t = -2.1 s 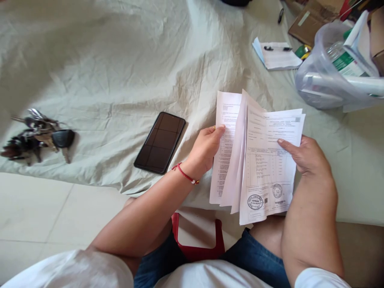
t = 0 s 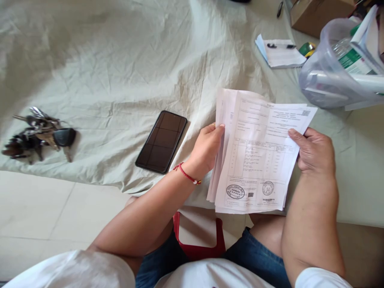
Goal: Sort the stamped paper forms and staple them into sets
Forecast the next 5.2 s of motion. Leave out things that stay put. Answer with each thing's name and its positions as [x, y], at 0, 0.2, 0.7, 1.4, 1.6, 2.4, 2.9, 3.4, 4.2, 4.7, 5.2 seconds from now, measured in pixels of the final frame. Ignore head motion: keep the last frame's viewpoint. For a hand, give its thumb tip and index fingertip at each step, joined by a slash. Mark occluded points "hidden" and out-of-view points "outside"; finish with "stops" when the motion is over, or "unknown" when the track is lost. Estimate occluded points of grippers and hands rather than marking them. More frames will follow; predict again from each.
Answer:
stack of stamped paper forms: [260, 151] [260, 150] [261, 149] [253, 151] [252, 149] [323, 114] [357, 132] [318, 140] [292, 113] [278, 120] [262, 131]
left hand: [230, 124]/[235, 123] [228, 116]/[236, 122] [226, 123]/[234, 126] [234, 133]/[237, 132] [235, 132]/[239, 131] [288, 145]/[252, 144] [270, 157]/[252, 145] [255, 169]/[249, 137] [267, 134]/[253, 131] [259, 134]/[249, 144] [229, 150]/[232, 147]
right hand: [283, 131]/[289, 127] [284, 131]/[290, 127] [293, 126]/[299, 130] [280, 126]/[288, 126] [275, 129]/[282, 123] [358, 158]/outside [355, 150]/[361, 135] [281, 164]/[296, 137] [280, 160]/[274, 140] [281, 147]/[273, 139] [280, 147]/[292, 134]

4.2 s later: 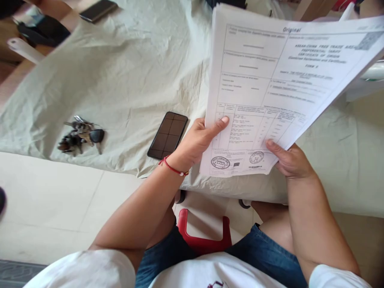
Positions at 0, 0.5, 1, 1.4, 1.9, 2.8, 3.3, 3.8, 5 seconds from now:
stack of stamped paper forms: [264, 100] [258, 108] [250, 121] [246, 120] [245, 116] stops
left hand: [237, 114]/[235, 118] [238, 118]/[235, 131] [223, 141]/[225, 137] [224, 142]/[225, 138] [225, 141]/[225, 138] [226, 141]/[226, 139] [227, 145]/[222, 142] [227, 145]/[224, 142] unknown
right hand: [263, 142]/[260, 127] [266, 133]/[262, 128] [268, 134]/[279, 123] [232, 165]/[234, 171] [224, 163]/[226, 170] [223, 163]/[223, 165] [221, 164]/[219, 161] [220, 164]/[217, 159] [216, 165]/[218, 156]

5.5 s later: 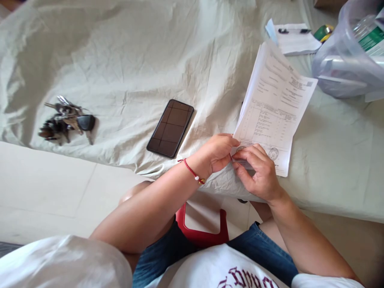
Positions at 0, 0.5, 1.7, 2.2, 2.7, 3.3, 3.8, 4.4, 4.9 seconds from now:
stack of stamped paper forms: [270, 112] hidden [267, 95] [275, 106] [270, 113] [267, 113] [267, 113] [262, 117] [264, 116]
right hand: [235, 162]/[232, 161] [251, 153]/[252, 152] [299, 121]/[266, 132] [280, 139]/[282, 133] [280, 139]/[283, 133] [277, 139]/[282, 133] [278, 140]/[281, 133] [283, 140]/[285, 134] [283, 140]/[286, 135]

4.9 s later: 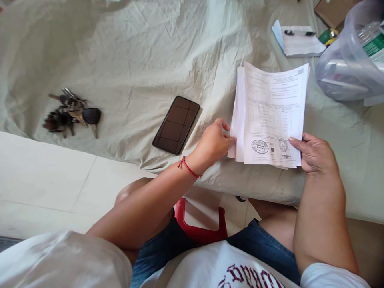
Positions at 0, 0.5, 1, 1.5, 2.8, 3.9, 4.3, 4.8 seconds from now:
stack of stamped paper forms: [269, 116] [267, 117] [268, 116] [268, 115] [270, 120] [271, 127] stops
left hand: [230, 140]/[230, 133] [233, 143]/[236, 145] [232, 136]/[231, 127] [230, 143]/[239, 141] [243, 137]/[236, 139] [231, 132]/[233, 134] [226, 137]/[234, 136] [237, 126]/[240, 139]

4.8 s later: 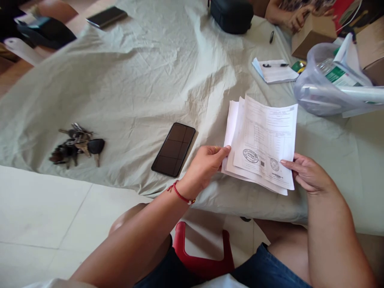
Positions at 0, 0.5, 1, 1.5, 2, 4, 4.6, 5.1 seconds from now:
stack of stamped paper forms: [261, 144] [261, 145] [260, 147] [262, 145] [262, 142] [257, 146] [301, 101] [325, 170]
left hand: [230, 147]/[234, 159] [234, 153]/[227, 158] [224, 151]/[225, 155] [220, 155]/[226, 152] [229, 150]/[227, 155] [236, 157]/[229, 154] [266, 151]/[254, 137] [261, 175]/[256, 151]
right hand: [277, 160]/[275, 154] [278, 157]/[276, 155] [278, 161]/[274, 158] [281, 158]/[278, 157] [282, 159]/[277, 159] [279, 150]/[279, 146] [303, 154]/[296, 145] unknown

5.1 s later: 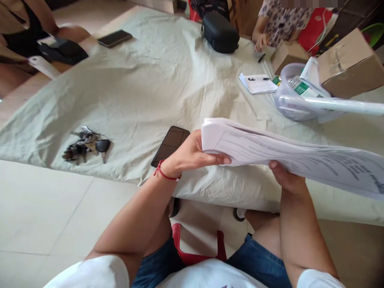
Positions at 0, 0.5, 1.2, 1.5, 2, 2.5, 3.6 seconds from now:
stack of stamped paper forms: [270, 152] [260, 137] [241, 178] [242, 180] [245, 183] [244, 181] [243, 180]
left hand: [231, 158]/[231, 143] [234, 139]/[235, 142] [225, 135]/[223, 148] [234, 142]/[229, 152] [237, 141]/[234, 154] [233, 143]/[230, 157] [235, 142]/[226, 159]

